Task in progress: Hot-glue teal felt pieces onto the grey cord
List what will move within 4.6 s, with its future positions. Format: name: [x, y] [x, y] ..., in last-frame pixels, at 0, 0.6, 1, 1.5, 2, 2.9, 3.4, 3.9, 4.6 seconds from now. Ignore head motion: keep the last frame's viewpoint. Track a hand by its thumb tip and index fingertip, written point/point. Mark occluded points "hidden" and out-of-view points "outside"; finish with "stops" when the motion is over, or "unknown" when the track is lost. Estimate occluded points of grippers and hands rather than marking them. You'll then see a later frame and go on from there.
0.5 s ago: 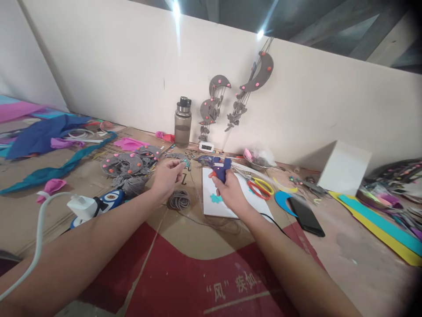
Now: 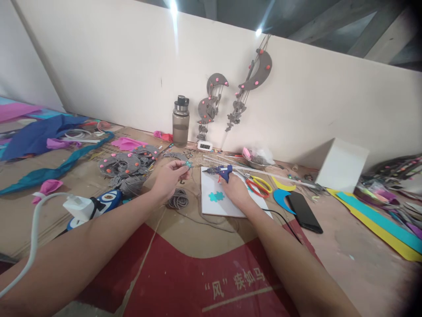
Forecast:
blue hot glue gun: [223, 172] [229, 181] hidden hidden hidden [232, 169] [237, 185] [234, 181] [234, 181]
small teal felt piece: [189, 165] [200, 172] [205, 175] [208, 180] [202, 189] [203, 181] [198, 171] [199, 174] [202, 173]
grey cord: [196, 195] [199, 201] [208, 203] [210, 208] [213, 209] [219, 206] [214, 207] stops
white board: [232, 194] [232, 194] [232, 194] [232, 194] [232, 194] [232, 194] [232, 194] [223, 190] [227, 192]
left hand: [191, 167]/[187, 167] [200, 174]/[196, 174] [204, 180]/[203, 177] [204, 174]/[202, 178] [202, 188]/[203, 182] [201, 179]/[199, 177] [197, 170]/[194, 170] [198, 172]/[195, 172] [199, 174]/[196, 174]
right hand: [222, 177]/[227, 179] [197, 185]/[205, 170] [210, 175]/[209, 176] [217, 176]/[212, 180] [206, 187]/[201, 183] [235, 175]/[239, 171] [234, 191]/[242, 183] [231, 206]/[227, 193] [203, 178]/[208, 164]

